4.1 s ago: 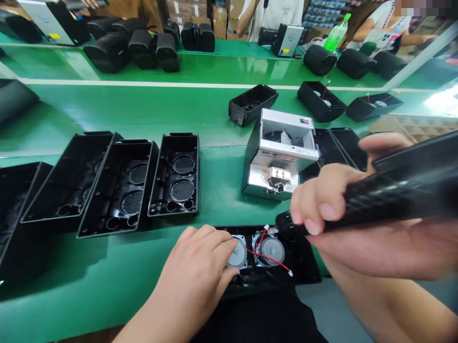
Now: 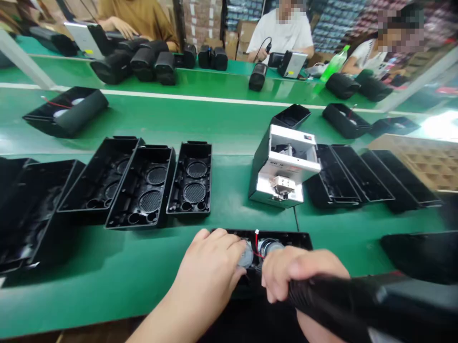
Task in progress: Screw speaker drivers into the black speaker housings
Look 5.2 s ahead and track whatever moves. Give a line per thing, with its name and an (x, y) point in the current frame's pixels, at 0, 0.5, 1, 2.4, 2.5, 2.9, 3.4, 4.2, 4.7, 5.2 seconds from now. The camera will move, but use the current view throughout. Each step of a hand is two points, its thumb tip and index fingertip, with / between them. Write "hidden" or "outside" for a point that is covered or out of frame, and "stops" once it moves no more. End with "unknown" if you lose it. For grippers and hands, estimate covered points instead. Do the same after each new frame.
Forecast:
black electric screwdriver: hidden (389, 126) hidden (294, 191) (385, 172) (391, 124) (347, 183) (278, 277) (282, 277) (274, 332)
black speaker housing with two drivers: (256, 253) (275, 250) (267, 253) (265, 252) (267, 251) (274, 250) (264, 253) (258, 253) (258, 252) (263, 255)
left hand: (239, 267)/(245, 251) (251, 264)/(246, 232) (253, 289)/(227, 219) (244, 277)/(225, 219) (242, 276)/(225, 219) (251, 286)/(226, 218) (256, 296)/(229, 218) stops

